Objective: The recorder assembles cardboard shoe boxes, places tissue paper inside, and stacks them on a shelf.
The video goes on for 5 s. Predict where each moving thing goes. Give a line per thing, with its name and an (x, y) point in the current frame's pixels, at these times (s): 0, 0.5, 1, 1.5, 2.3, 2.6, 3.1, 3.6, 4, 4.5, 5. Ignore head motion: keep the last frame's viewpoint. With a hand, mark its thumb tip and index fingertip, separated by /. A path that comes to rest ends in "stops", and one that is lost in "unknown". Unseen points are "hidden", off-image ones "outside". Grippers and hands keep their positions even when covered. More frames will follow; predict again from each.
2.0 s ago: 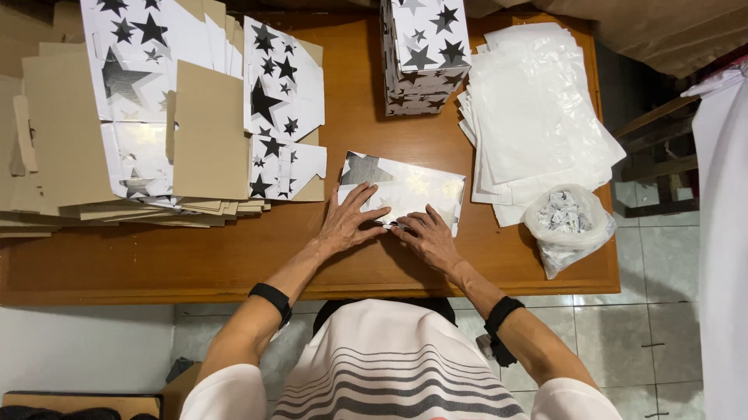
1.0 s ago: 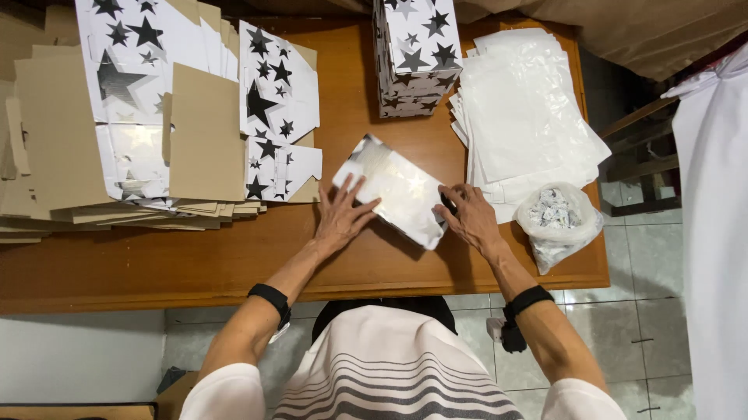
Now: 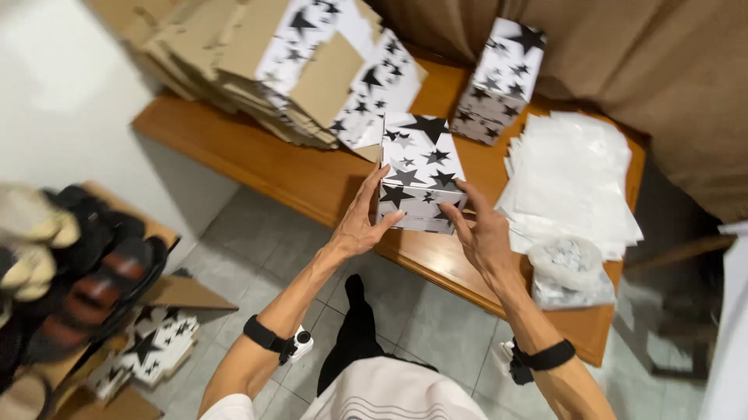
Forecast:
white star-patterned shoe box: (420, 170) outside hidden hidden hidden hidden hidden hidden hidden hidden hidden
left hand: (402, 220)/(385, 166) (23, 415)/outside unknown
right hand: (444, 208)/(460, 181) (145, 340)/(131, 311) unknown

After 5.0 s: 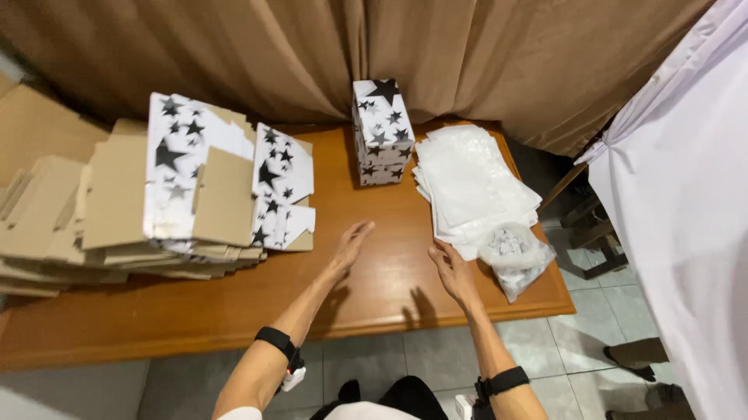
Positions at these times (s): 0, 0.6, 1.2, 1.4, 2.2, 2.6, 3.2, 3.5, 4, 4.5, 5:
white star-patterned shoe box: (382, 119) (382, 119) (384, 122) (370, 140) (297, 168) (65, 395) hidden hidden hidden hidden hidden
white star-patterned shoe box: (381, 171) (381, 171) (388, 179) (380, 198) (351, 259) stops
left hand: (374, 232)/(368, 225) (370, 163)/(356, 176) (380, 154)/(365, 165) (368, 180)/(353, 192) (311, 243)/(303, 234) outside unknown
right hand: (430, 254)/(435, 242) (425, 155)/(422, 163) (402, 150)/(400, 158) (391, 167)/(390, 166) (358, 209)/(346, 183) (237, 411)/(213, 393) unknown

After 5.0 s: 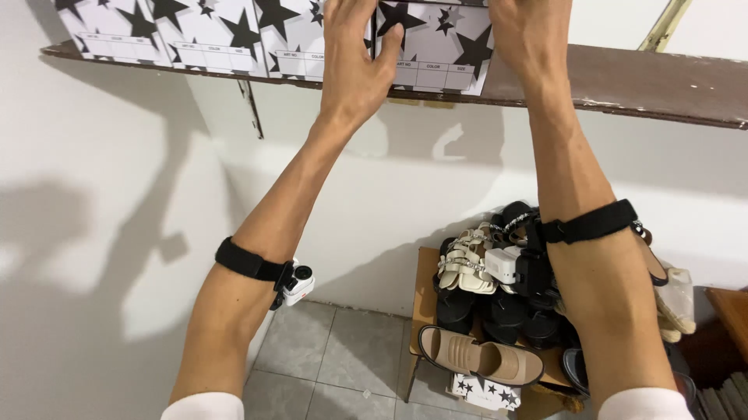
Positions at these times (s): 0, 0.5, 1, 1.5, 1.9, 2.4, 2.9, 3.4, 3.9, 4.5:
left hand: (397, 29)/outside (403, 79)/(377, 18) (404, 88)/(374, 26) (560, 277)/(560, 226) outside outside outside outside outside unknown
right hand: outside/(508, 11) (487, 17)/(486, 10) (481, 26)/(482, 8) (551, 236)/(572, 175) outside outside outside outside outside unknown

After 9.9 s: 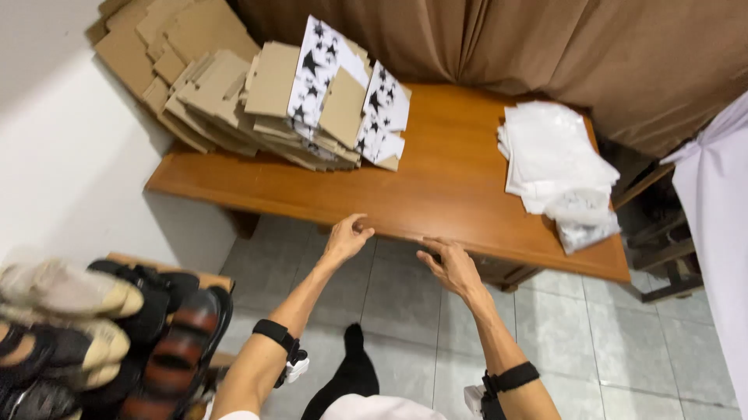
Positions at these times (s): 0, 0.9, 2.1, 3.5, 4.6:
foldable star-patterned cardboard box blank: (366, 112) (367, 96) (404, 71) (418, 104) (435, 119)
left hand: (372, 232)/(364, 216) (363, 143)/(352, 131) (391, 94)/(387, 85) (376, 108)/(362, 106) (386, 148)/(390, 120)
right hand: (420, 254)/(421, 242) (434, 131)/(435, 131) (440, 127)/(440, 127) (404, 138)/(401, 134) (422, 149)/(423, 145)

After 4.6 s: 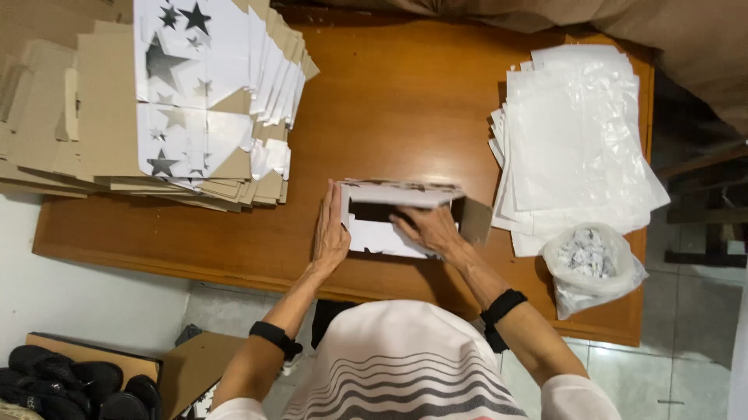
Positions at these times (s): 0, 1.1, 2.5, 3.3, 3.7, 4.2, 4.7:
foldable star-patterned cardboard box blank: (403, 219) (399, 190) (398, 211) (394, 222) (401, 158) (395, 180) (390, 175)
left hand: (337, 226)/(337, 182) (369, 202)/(346, 158) (359, 209)/(355, 184) (323, 190)/(322, 186) (316, 168)/(318, 135) (346, 201)/(337, 182) (331, 196)/(325, 181)
right hand: (393, 223)/(396, 203) (439, 193)/(459, 193) (431, 197)/(452, 181) (464, 179)/(461, 187) (484, 157)/(469, 141) (452, 185)/(463, 180) (488, 175)/(488, 171)

